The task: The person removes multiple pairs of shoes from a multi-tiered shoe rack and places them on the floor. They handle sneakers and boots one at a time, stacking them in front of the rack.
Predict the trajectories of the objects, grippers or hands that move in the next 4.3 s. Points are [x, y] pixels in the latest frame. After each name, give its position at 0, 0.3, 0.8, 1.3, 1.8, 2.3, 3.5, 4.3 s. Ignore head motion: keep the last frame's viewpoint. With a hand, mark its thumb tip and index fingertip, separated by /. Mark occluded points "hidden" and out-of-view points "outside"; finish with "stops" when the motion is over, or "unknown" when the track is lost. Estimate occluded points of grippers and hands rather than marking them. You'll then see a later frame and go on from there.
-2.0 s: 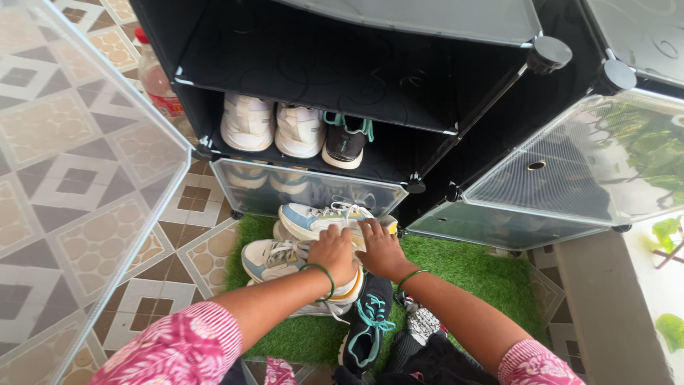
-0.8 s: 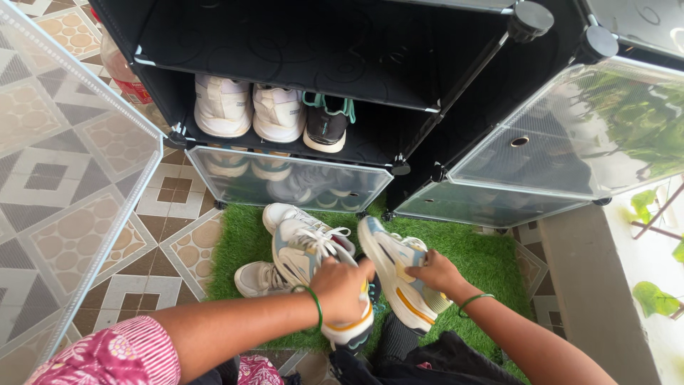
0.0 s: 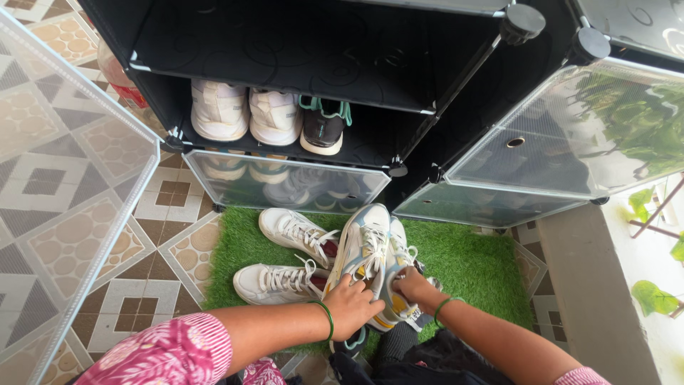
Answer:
white, blue and yellow sneaker: [361, 257] [359, 253] [368, 256] [389, 263] [371, 273] [360, 269] stops
white, blue and yellow sneaker: [402, 267] [401, 265] [404, 290] stops
black sneaker with teal laces: [323, 125] [323, 125] [323, 125] [323, 125] [323, 125] [323, 125] [318, 120] [311, 153]
left hand: [354, 317]/[376, 306] [362, 318]/[387, 299] [371, 331]/[374, 295] [380, 338]/[390, 293] [372, 296]/[364, 261] [342, 194]/[335, 178] [339, 137]/[317, 111] [327, 180]/[318, 139]
right hand: [395, 283]/[399, 276] [392, 275]/[394, 276] [390, 263]/[388, 244] [404, 264]/[408, 263] [376, 264]/[379, 237] [344, 192]/[356, 167] [332, 152]/[349, 107] [338, 181]/[357, 167]

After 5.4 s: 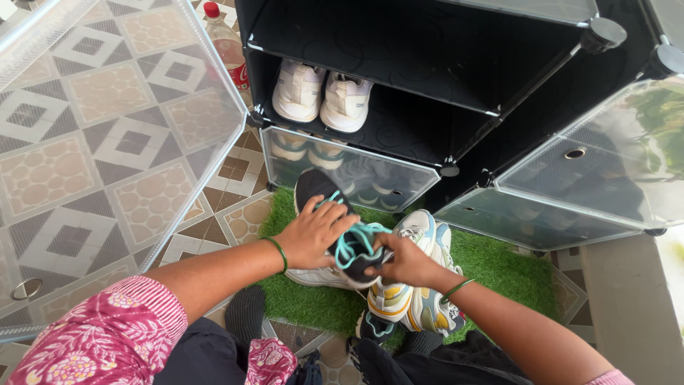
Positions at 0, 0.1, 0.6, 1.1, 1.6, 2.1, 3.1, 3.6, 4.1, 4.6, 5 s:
black sneaker with teal laces: [342, 230] [336, 239] [285, 216] [263, 220] [244, 250] stops
white and lavender sneaker: [346, 103] [346, 103] [346, 103] [346, 103] [346, 103] [346, 103] [350, 107] [354, 115] [354, 118] [346, 125] [329, 146]
left hand: [339, 264]/[356, 217] [335, 273]/[351, 225] [275, 245]/[277, 216] [269, 255]/[265, 248] [284, 239]/[282, 227] [326, 153]/[321, 136] [350, 122]/[325, 94] [353, 134]/[320, 105] [349, 113]/[331, 108] [336, 153]/[322, 137] [316, 175]/[288, 156]
right hand: [367, 275]/[374, 256] [359, 281]/[366, 263] [290, 259]/[302, 247] [259, 284]/[262, 265] [274, 250]/[280, 235] [336, 161]/[339, 146] [339, 148]/[367, 108] [353, 159]/[383, 118] [347, 166]/[367, 118] [339, 191]/[350, 144] [323, 220]/[333, 183]

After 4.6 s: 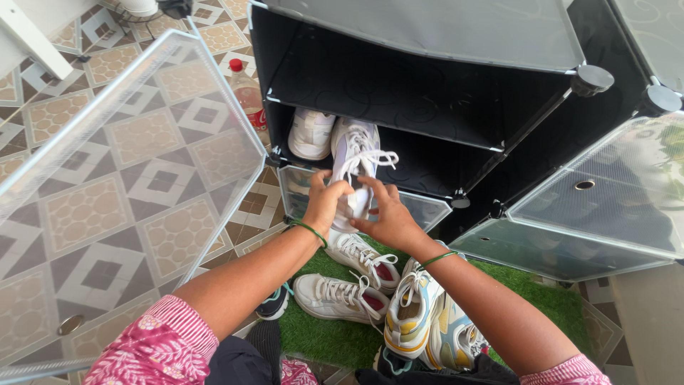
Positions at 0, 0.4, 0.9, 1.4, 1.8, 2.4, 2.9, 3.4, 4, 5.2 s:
black sneaker with teal laces: [275, 296] [275, 296] [275, 296] [275, 296] [275, 296] [275, 296] [238, 264] [222, 272] [212, 319] [212, 319]
white and lavender sneaker: [354, 166] [340, 185] [319, 213] [304, 258] [300, 273] [299, 274] [299, 278] [287, 275] [291, 273] [278, 273]
left hand: [347, 189]/[335, 173] [330, 211]/[303, 192] [319, 252]/[298, 221] [306, 291]/[286, 260] [314, 306]/[286, 279] [313, 297]/[287, 278] [273, 330]/[279, 293] [255, 326]/[253, 313] [266, 315]/[265, 305] [317, 142]/[290, 120]
right hand: [351, 226]/[360, 180] [337, 255]/[345, 219] [320, 296]/[328, 262] [310, 331]/[315, 297] [310, 341]/[314, 308] [311, 333]/[313, 297] [326, 332]/[317, 303] [310, 330]/[288, 296] [309, 325]/[294, 303] [317, 176]/[342, 138]

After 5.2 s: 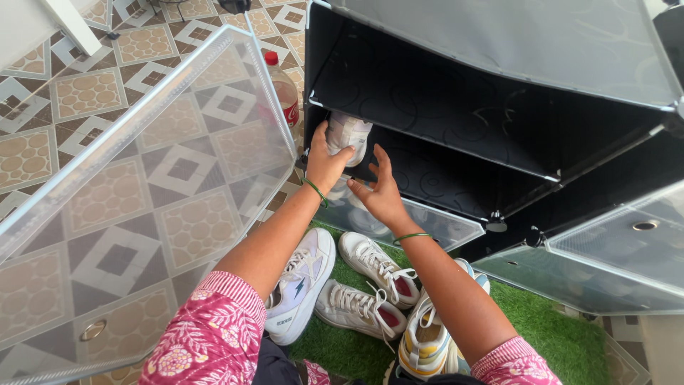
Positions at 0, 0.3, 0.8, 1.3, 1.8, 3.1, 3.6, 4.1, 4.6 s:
white and lavender sneaker: [347, 137] [346, 140] [349, 139] [352, 152] [356, 158] [362, 281] [357, 337] [322, 365] [380, 360]
left hand: [352, 148]/[326, 121] [350, 148]/[326, 122] [359, 166]/[336, 131] [360, 172]/[322, 145] [363, 200]/[328, 158] [331, 279]/[336, 237] [322, 316]/[335, 298] [297, 333]/[308, 327] [311, 345]/[339, 331]
right hand: [349, 184]/[379, 146] [347, 180]/[376, 140] [344, 186]/[368, 143] [349, 207]/[375, 161] [351, 224]/[379, 166] [337, 355]/[333, 314] outside/[315, 335] [362, 379]/[346, 345] [389, 375]/[371, 340]

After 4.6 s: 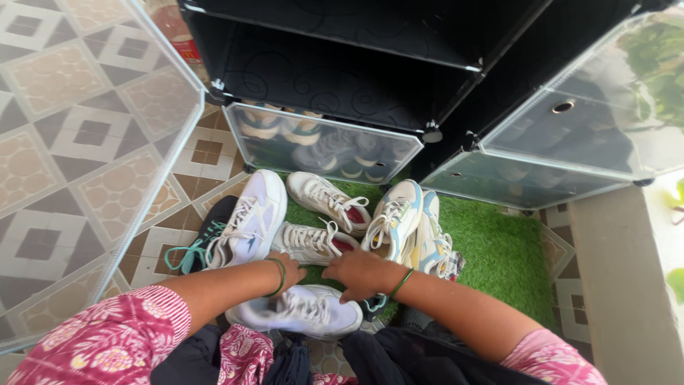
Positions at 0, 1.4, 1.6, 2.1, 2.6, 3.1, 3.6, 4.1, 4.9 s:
white, blue and yellow sneaker: [393, 222] [403, 214] [405, 215] [407, 219] [414, 218] [426, 229] [449, 252] stops
white, blue and yellow sneaker: [430, 241] [430, 241] [430, 241] [430, 241] [427, 248] [450, 248] [482, 258] [483, 249] [483, 249]
black sneaker with teal laces: [374, 306] [374, 306] [374, 306] [374, 306] [374, 306] [374, 306] [374, 306] [374, 306] [371, 268]
white sneaker with pink insole: [328, 202] [328, 202] [328, 202] [328, 202] [328, 202] [328, 202] [328, 202] [327, 193] [339, 236]
left hand: [269, 294]/[297, 276] [375, 279]/[364, 225] [377, 279]/[366, 227] [383, 280]/[365, 226] [388, 282]/[371, 227] [416, 284]/[393, 235] [427, 301]/[422, 264] [352, 245]/[353, 233] [338, 290]/[337, 282]
right hand: [344, 304]/[324, 276] [453, 306]/[461, 303] [437, 255]/[436, 259] [424, 287]/[425, 281] [437, 282]/[439, 289] [451, 288]/[447, 296] [484, 297]/[494, 322] [470, 324]/[473, 327] [373, 298]/[359, 266]

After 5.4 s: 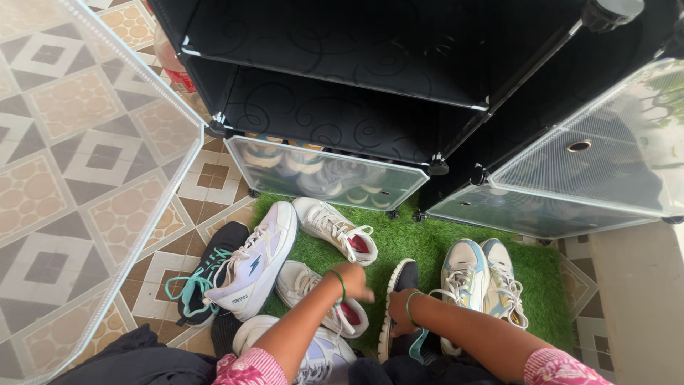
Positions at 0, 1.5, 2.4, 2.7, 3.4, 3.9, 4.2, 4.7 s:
white and lavender sneaker: [255, 262] [255, 262] [255, 262] [255, 262] [255, 262] [255, 262] [269, 252] [275, 254]
translucent shoe rack door: [325, 174] [325, 174] [322, 184] [323, 182] [315, 206] [311, 219] stops
left hand: [370, 299]/[354, 292] [376, 276]/[377, 265] [370, 201]/[380, 170] [368, 208]/[379, 175] [367, 225]/[366, 210] [304, 219]/[300, 191] [290, 271]/[252, 237] [283, 277]/[255, 251]
right hand: [394, 337]/[407, 320] [388, 285]/[387, 269] [413, 200]/[418, 182] [411, 193]/[418, 188] [397, 230]/[398, 224] [389, 246]/[388, 234] [389, 242]/[389, 231] [379, 253]/[380, 217]

